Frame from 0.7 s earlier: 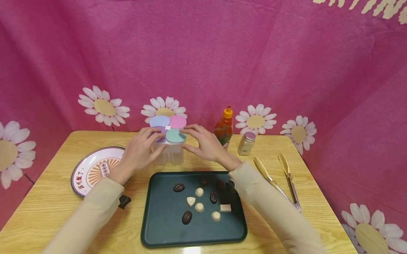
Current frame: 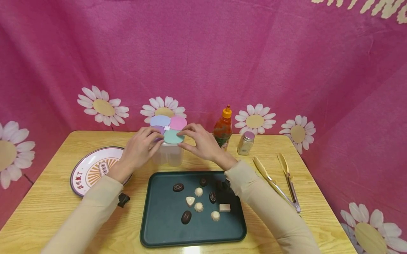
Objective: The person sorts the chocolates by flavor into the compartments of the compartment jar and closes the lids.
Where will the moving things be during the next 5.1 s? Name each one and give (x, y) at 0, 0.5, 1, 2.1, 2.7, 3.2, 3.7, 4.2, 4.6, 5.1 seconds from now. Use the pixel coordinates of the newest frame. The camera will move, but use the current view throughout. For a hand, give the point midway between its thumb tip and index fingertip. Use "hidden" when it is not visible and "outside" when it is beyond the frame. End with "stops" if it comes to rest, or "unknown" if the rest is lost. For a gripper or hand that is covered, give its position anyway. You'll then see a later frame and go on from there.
left hand: (168, 140) (161, 140) (162, 144) (165, 145) (166, 140) (163, 130) stops
right hand: (182, 140) (179, 145) (178, 145) (175, 144) (176, 138) (178, 130) (181, 125) (216, 148) (250, 164) (281, 175)

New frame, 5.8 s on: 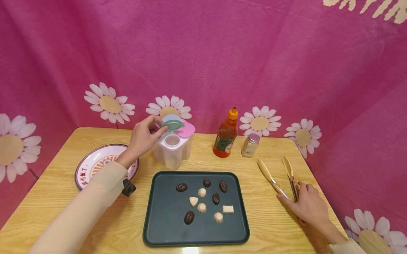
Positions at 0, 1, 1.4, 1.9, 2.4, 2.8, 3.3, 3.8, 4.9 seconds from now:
metal tongs with yellow tips: (286, 186) (288, 184) (278, 188) (260, 193) (254, 197) (250, 198) (248, 194) (238, 178) (200, 147)
oval dark chocolate: (223, 187) (223, 187) (223, 187) (223, 187) (223, 187) (223, 186) (220, 181) (206, 163) (174, 137)
right hand: (288, 189) (293, 186) (282, 189) (269, 194) (263, 198) (260, 200) (258, 195) (247, 177) (216, 147)

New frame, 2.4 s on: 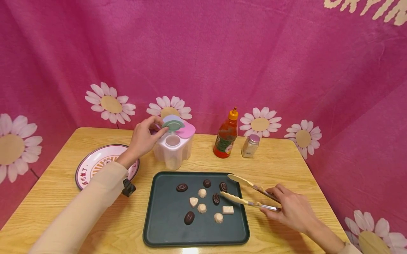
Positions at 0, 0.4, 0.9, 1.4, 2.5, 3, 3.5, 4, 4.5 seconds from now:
metal tongs with yellow tips: (254, 195) (250, 197) (248, 193) (237, 175) (202, 144) (203, 145) (221, 156) (239, 171) (240, 185)
oval dark chocolate: (223, 187) (223, 186) (221, 181) (206, 163) (174, 137) (174, 158) stops
right hand: (264, 199) (260, 201) (259, 196) (247, 178) (216, 147) (217, 148) (235, 158) (252, 173) (251, 187)

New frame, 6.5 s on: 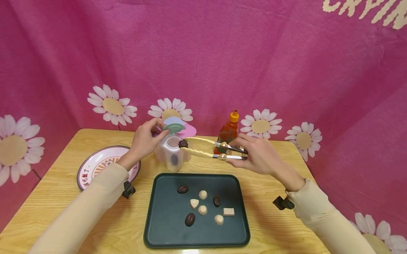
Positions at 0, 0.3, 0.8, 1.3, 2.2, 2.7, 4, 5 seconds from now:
metal tongs with yellow tips: (216, 150) (208, 145) (205, 143) (218, 150) (245, 191) (245, 201) (242, 189) (215, 145)
round dark chocolate: (183, 144) (177, 140) (175, 139) (173, 166) stops
ridged oval dark chocolate: (217, 201) (217, 201) (217, 201) (217, 201) (217, 201) (217, 201) (214, 186) (186, 142)
right hand: (231, 154) (221, 148) (218, 146) (232, 153) (257, 193) (256, 201) (254, 191) (228, 149)

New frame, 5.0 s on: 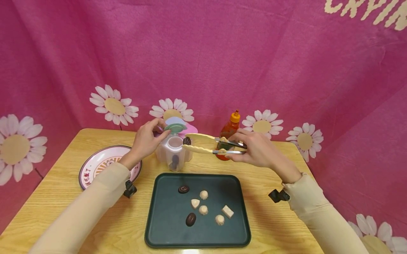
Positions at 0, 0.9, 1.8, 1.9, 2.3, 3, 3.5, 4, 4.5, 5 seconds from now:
metal tongs with yellow tips: (216, 145) (206, 143) (216, 176) (215, 178) (210, 185) (209, 186) (214, 172) (215, 151) (208, 143) (207, 141)
ridged oval dark chocolate: (187, 142) (176, 160) hidden hidden hidden hidden hidden hidden hidden hidden
oval dark chocolate with swirl: (184, 189) (184, 189) (184, 189) (184, 189) (184, 189) (183, 189) (184, 171) (183, 147) (178, 140) (176, 161)
right hand: (229, 149) (219, 146) (229, 174) (227, 176) (223, 183) (221, 184) (227, 172) (229, 154) (222, 146) (220, 144)

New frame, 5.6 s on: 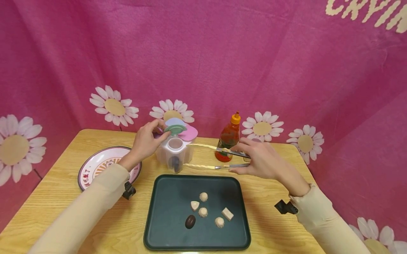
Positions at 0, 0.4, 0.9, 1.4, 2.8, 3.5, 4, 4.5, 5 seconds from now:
metal tongs with yellow tips: (218, 159) (226, 180) (228, 210) (223, 220) (221, 195) (212, 149) (207, 145) (226, 156) (255, 172)
large grooved oval dark chocolate: (190, 222) (190, 222) (190, 222) (190, 222) (187, 192) (180, 144) (176, 162) hidden hidden
right hand: (232, 161) (240, 181) (240, 208) (236, 217) (235, 195) (226, 153) (220, 148) (238, 158) (265, 177)

